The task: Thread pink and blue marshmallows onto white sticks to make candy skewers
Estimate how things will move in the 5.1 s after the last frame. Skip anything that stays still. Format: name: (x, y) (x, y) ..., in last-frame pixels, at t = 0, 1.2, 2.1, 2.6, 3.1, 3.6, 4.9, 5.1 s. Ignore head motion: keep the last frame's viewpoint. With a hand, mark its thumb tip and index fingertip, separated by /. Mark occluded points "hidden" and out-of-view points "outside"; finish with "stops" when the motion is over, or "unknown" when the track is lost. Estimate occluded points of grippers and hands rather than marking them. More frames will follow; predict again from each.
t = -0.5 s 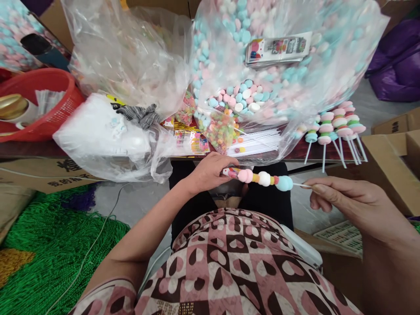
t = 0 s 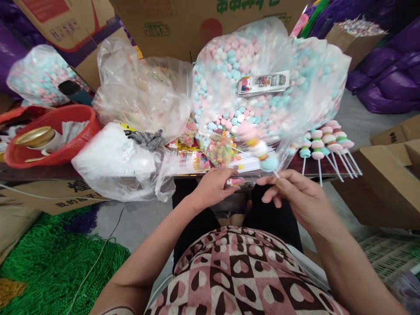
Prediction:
pink, white and blue marshmallow skewer: (261, 152) (224, 170) (242, 160) (284, 147) (268, 182) (237, 164) (247, 165) (235, 162)
clear printed candy wrapper: (233, 182) (239, 190) (242, 190) (233, 183) (227, 179) (240, 185) (242, 187) (243, 188)
left hand: (237, 186)/(237, 176) (246, 191)/(246, 176) (231, 190)/(235, 183) (232, 191)/(234, 184) (233, 190)/(234, 181) (242, 191)/(230, 197) (245, 195)/(237, 201) (245, 195)/(236, 201)
right hand: (277, 179)/(271, 183) (244, 188)/(241, 193) (257, 185)/(256, 191) (282, 180)/(277, 186) (304, 195)/(298, 198) (256, 178)/(250, 172) (263, 182)/(257, 177) (250, 182)/(245, 176)

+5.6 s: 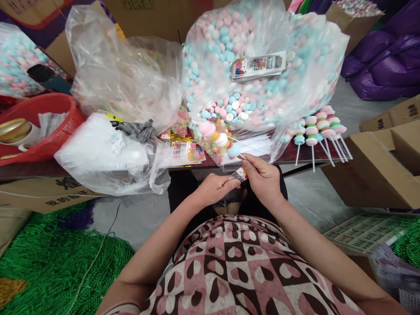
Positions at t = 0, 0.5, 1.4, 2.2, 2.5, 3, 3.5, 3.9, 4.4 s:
pink, white and blue marshmallow skewer: (224, 143) (269, 172) (270, 184) (259, 186) (256, 179) (250, 161) (240, 150) (227, 154) (218, 143)
clear printed candy wrapper: (238, 175) (229, 172) (234, 183) (231, 181) (228, 166) (217, 130) (208, 111) (184, 111) (182, 104)
left hand: (239, 181)/(238, 190) (222, 176)/(223, 185) (229, 188)/(226, 186) (234, 181)/(235, 178) (216, 144)/(242, 160) (227, 135)/(224, 148) (235, 133)/(244, 138) (210, 119)/(223, 114) (218, 113)/(222, 132)
right hand: (241, 161)/(236, 156) (291, 183)/(286, 180) (305, 189)/(295, 186) (284, 191)/(276, 190) (278, 188)/(269, 187) (269, 176)/(257, 176) (255, 171)/(244, 173) (243, 175)/(235, 176) (237, 174)/(229, 171)

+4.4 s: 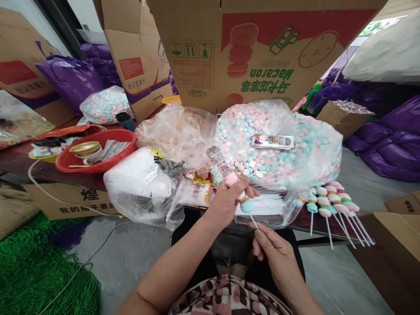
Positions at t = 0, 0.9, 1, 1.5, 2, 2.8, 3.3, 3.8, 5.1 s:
pink, white and blue marshmallow skewer: (241, 196) (234, 203) (232, 202) (231, 205) (231, 206) (229, 206) (230, 208) (236, 216) (248, 192)
clear printed candy wrapper: (222, 165) (216, 177) (218, 177) (218, 181) (217, 183) (209, 181) (205, 184) (207, 185) (230, 208)
left hand: (247, 178)/(247, 191) (232, 179)/(236, 178) (237, 185)/(241, 186) (220, 171)/(225, 172) (221, 173)/(227, 181) (219, 179)/(223, 182) (211, 178)/(219, 180) (211, 178)/(219, 179) (238, 199)/(235, 195)
right hand: (254, 230)/(246, 224) (251, 233)/(243, 232) (247, 234)/(241, 235) (246, 235)/(239, 232) (246, 236)/(244, 247) (246, 231)/(240, 227) (250, 233)/(246, 225) (248, 240)/(245, 242) (250, 218)/(248, 212)

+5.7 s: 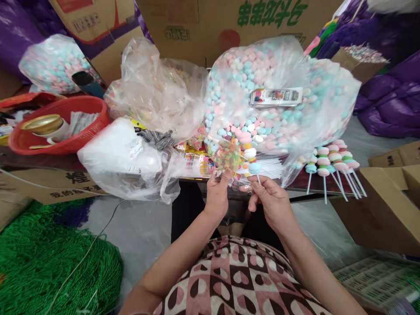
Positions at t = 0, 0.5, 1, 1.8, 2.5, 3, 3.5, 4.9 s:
pink, white and blue marshmallow skewer: (250, 155) (265, 183) (259, 190) (260, 191) (241, 190) (236, 187) (232, 184) (235, 180)
clear printed candy wrapper: (230, 178) (215, 164) (216, 166) (222, 168) (217, 167) (225, 164) (226, 163) (229, 170)
left hand: (230, 166)/(229, 164) (201, 152)/(205, 147) (208, 151)/(207, 149) (216, 151)/(212, 150) (214, 154)/(216, 155) (226, 145)/(223, 155) (243, 155)/(236, 170) (236, 164)/(242, 171)
right hand: (252, 182)/(248, 179) (276, 207)/(267, 199) (278, 213)/(266, 205) (280, 207)/(273, 205) (260, 203)/(250, 208) unknown

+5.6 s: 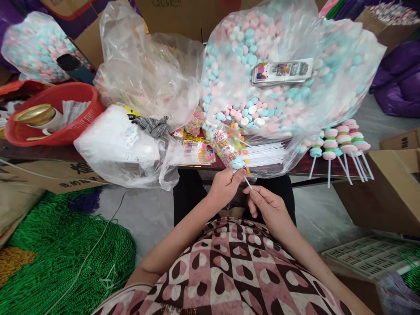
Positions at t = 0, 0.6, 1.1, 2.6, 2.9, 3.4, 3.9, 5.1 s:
pink, white and blue marshmallow skewer: (230, 154) (232, 159) (225, 156) (221, 156) (172, 155) (166, 156) (167, 154) (207, 148)
clear printed candy wrapper: (226, 148) (227, 153) (222, 151) (223, 154) (172, 152) (165, 152) (167, 150) (208, 144)
gold twist tie: hidden hidden hidden hidden hidden (198, 141) (199, 141) (210, 165)
left hand: (247, 169)/(246, 180) (236, 171)/(241, 165) (249, 171)/(252, 165) (215, 172)/(217, 178) (175, 167)/(185, 176) (169, 167)/(180, 173) (170, 164)/(181, 170) (205, 160)/(210, 171)
right hand: (251, 190)/(243, 192) (248, 192)/(243, 196) (243, 194)/(238, 199) (210, 161)/(212, 157) (202, 142)/(200, 144) (204, 140)/(205, 141) (202, 148)/(202, 149) (215, 167)/(215, 170)

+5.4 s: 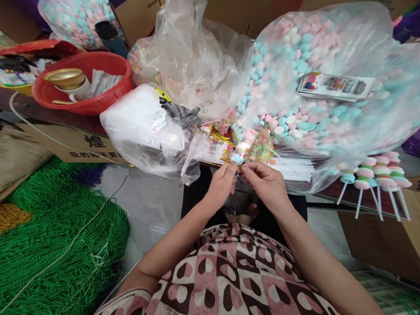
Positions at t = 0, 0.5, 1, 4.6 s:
pink, white and blue marshmallow skewer: (243, 149) (265, 165) (266, 161) (334, 220)
clear printed candy wrapper: (245, 145) (269, 162) (269, 157) (333, 216)
gold twist tie: (238, 167) (246, 183) (252, 182) hidden
left hand: (238, 161)/(238, 174) (251, 175)/(248, 192) (257, 174)/(254, 192) (282, 198)/(283, 185)
right hand: (243, 168)/(240, 169) (251, 181)/(248, 175) (255, 178)/(254, 179) (340, 225)/(326, 228)

